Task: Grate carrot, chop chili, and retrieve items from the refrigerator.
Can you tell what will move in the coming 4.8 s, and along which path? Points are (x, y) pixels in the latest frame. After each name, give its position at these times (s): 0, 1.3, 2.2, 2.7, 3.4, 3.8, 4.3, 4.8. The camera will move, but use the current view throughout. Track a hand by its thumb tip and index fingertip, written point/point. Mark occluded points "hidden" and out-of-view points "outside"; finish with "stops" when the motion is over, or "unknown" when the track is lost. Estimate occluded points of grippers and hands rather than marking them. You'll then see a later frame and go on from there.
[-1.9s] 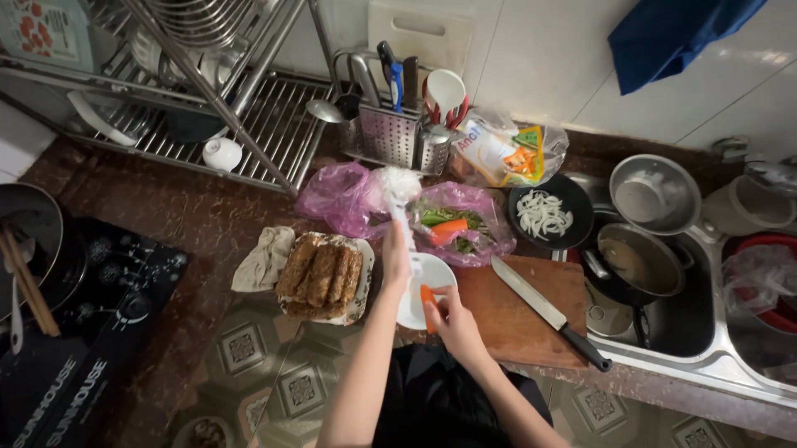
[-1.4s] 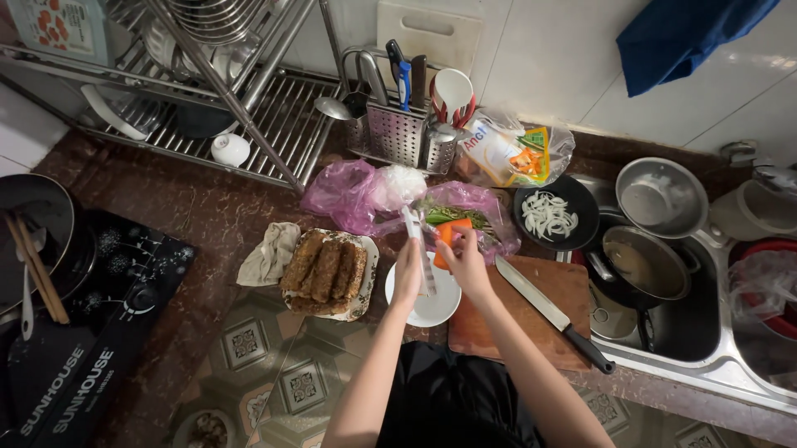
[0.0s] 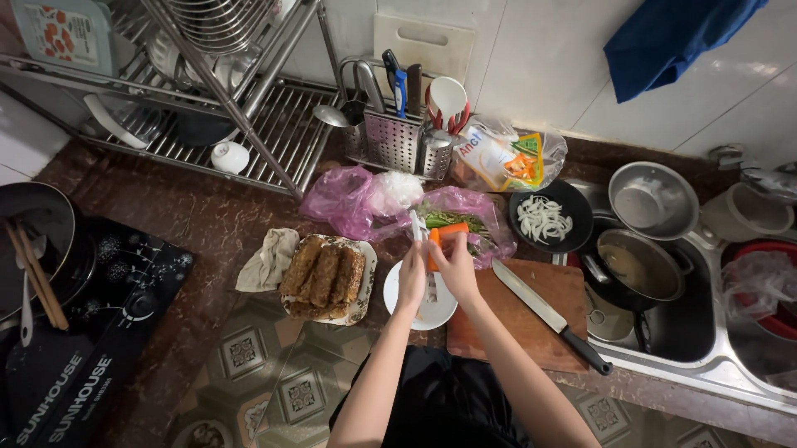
peeled carrot piece: (433, 250) (435, 252) (438, 246) (432, 298) (434, 261) (437, 304) (433, 264) (452, 286)
right hand: (431, 243)/(443, 239) (434, 249)/(444, 248) (439, 237)/(451, 229) (430, 288)/(437, 287) (436, 251)/(446, 246) (433, 297)/(442, 293) (433, 256)/(446, 254) (453, 282)/(457, 267)

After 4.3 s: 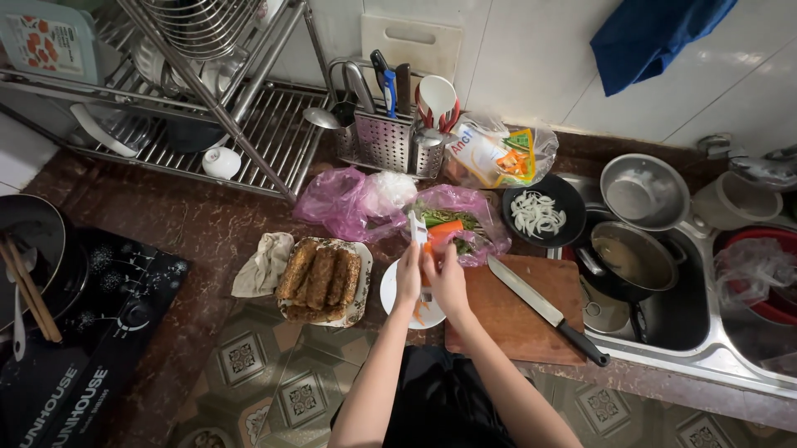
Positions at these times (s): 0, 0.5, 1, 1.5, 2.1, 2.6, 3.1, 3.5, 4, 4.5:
peeled carrot piece: (427, 264) (447, 285) (440, 261) (429, 266) (437, 289) (428, 259) (444, 289) (428, 254) (431, 294) (431, 252)
right hand: (427, 256)/(440, 253) (448, 281)/(451, 266) (442, 257)/(444, 243) (429, 260)/(437, 253) (436, 287)/(442, 282) (430, 254)/(437, 249) (442, 282)/(448, 278) (431, 247)/(440, 243) (431, 290)/(439, 283) (433, 249)/(442, 246)

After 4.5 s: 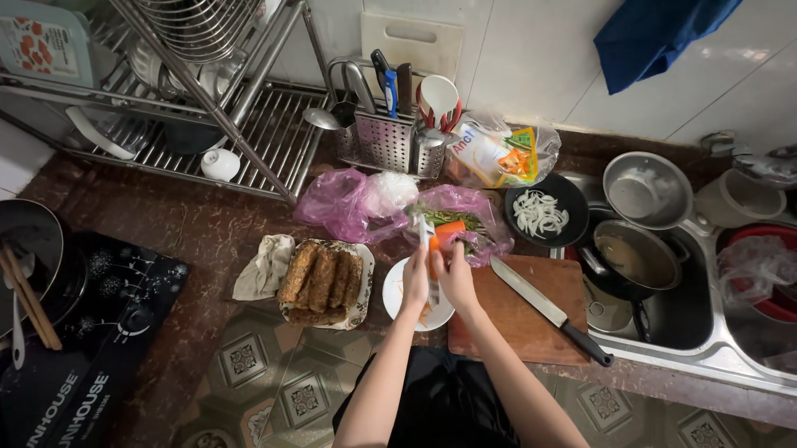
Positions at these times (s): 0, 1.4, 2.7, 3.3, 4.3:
peeled carrot piece: (433, 256) (438, 255) (437, 259) (444, 321) (444, 302)
right hand: (435, 253)/(445, 250) (435, 254)/(441, 241) (439, 250)/(450, 244) (444, 311)/(451, 309) (449, 295)/(456, 290)

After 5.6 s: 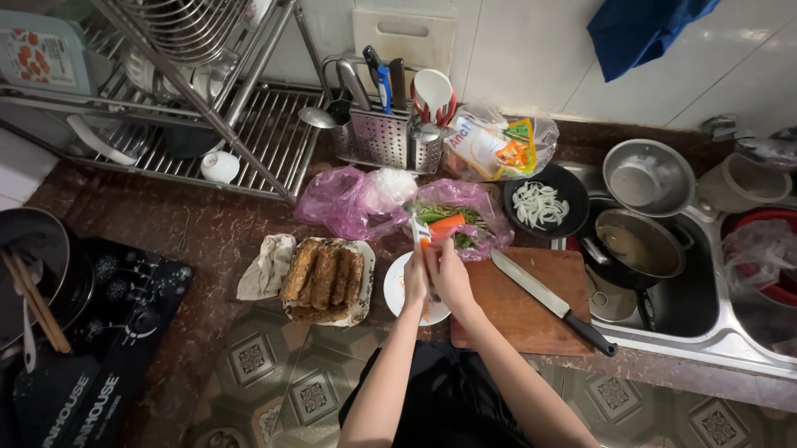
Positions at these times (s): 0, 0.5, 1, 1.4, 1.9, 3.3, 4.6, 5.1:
peeled carrot piece: (426, 251) (450, 284) (452, 266) (430, 252) (432, 296) (470, 270) (433, 295) (436, 253)
left hand: (417, 245)/(433, 248) (401, 228)/(413, 227) (420, 252)/(417, 243) (416, 248)/(426, 243) (413, 246)/(426, 247) (414, 253)/(405, 238) (417, 242)/(426, 236) (420, 242)/(428, 234)
right hand: (429, 251)/(438, 246) (457, 273)/(454, 267) (452, 261)/(452, 252) (429, 243)/(441, 240) (429, 287)/(439, 283) (475, 262)/(471, 254) (431, 291)/(438, 286) (437, 241)/(446, 236)

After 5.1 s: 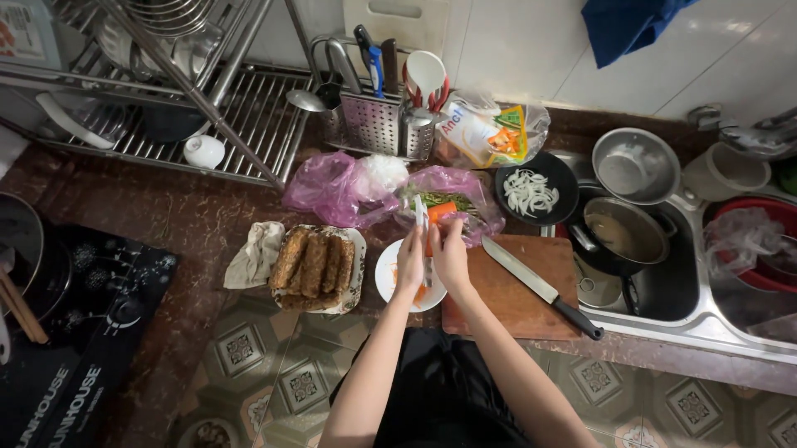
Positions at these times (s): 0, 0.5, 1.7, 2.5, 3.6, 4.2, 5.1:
peeled carrot piece: (431, 240) (429, 263) (424, 230) (440, 269) (449, 260) (434, 238) (442, 252)
left hand: (415, 229)/(422, 222) (417, 226)/(424, 220) (409, 223)/(419, 219) (407, 222)/(421, 225) (405, 237)/(403, 226) (403, 232)/(414, 228) (411, 234)/(423, 236)
right hand: (433, 228)/(442, 224) (431, 258)/(436, 254) (423, 216)/(433, 214) (442, 261)/(448, 258) (445, 262)/(451, 240) (431, 227)/(441, 218) (442, 234)/(452, 235)

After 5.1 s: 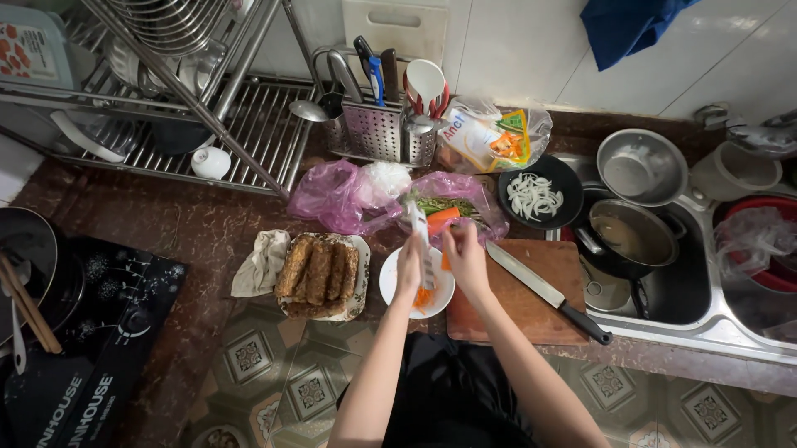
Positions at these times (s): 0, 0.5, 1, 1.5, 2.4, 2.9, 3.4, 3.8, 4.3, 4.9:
peeled carrot piece: (446, 251) (440, 251) (443, 287) (433, 254) (453, 248) (436, 254) (452, 272) (438, 239) (430, 257) (450, 266)
left hand: (414, 235)/(427, 236) (425, 238)/(437, 238) (410, 235)/(423, 236) (420, 237)/(434, 237) (418, 244)/(416, 236) (422, 233)/(431, 229) (410, 226)/(423, 225) (426, 223)/(437, 221) (420, 222)/(433, 221) (414, 247)/(411, 232)
right hand: (444, 233)/(455, 234) (435, 244)/(443, 242) (440, 269)/(448, 268) (430, 241)/(439, 239) (451, 237)/(462, 236) (433, 238)/(442, 238) (451, 256)/(460, 257) (437, 225)/(448, 223) (431, 252)/(439, 251) (463, 258)/(454, 254)

